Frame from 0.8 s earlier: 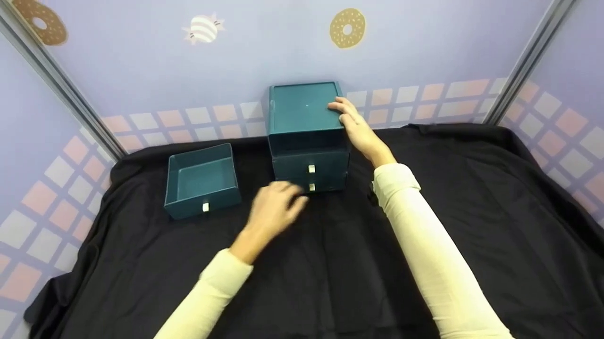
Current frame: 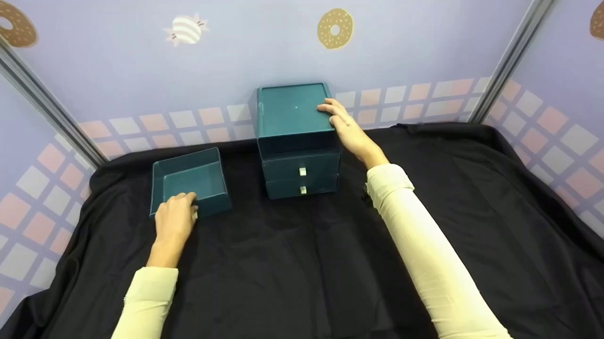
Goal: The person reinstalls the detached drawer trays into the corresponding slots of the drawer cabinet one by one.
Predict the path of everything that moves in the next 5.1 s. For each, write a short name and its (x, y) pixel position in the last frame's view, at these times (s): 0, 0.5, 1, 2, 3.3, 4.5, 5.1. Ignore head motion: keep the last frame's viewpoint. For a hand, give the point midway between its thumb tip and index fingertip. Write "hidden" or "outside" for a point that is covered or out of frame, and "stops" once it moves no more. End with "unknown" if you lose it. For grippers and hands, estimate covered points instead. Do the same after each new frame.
teal drawer tray: (190, 184) (195, 186) (211, 206) (277, 215) (314, 189) (310, 170) (307, 169)
left hand: (194, 198) (203, 207) (218, 235) (283, 249) (320, 215) (318, 185) (314, 187)

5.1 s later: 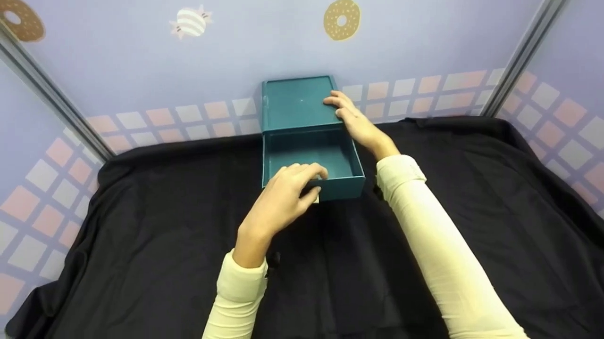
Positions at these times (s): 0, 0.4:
left hand: (319, 181) (298, 182)

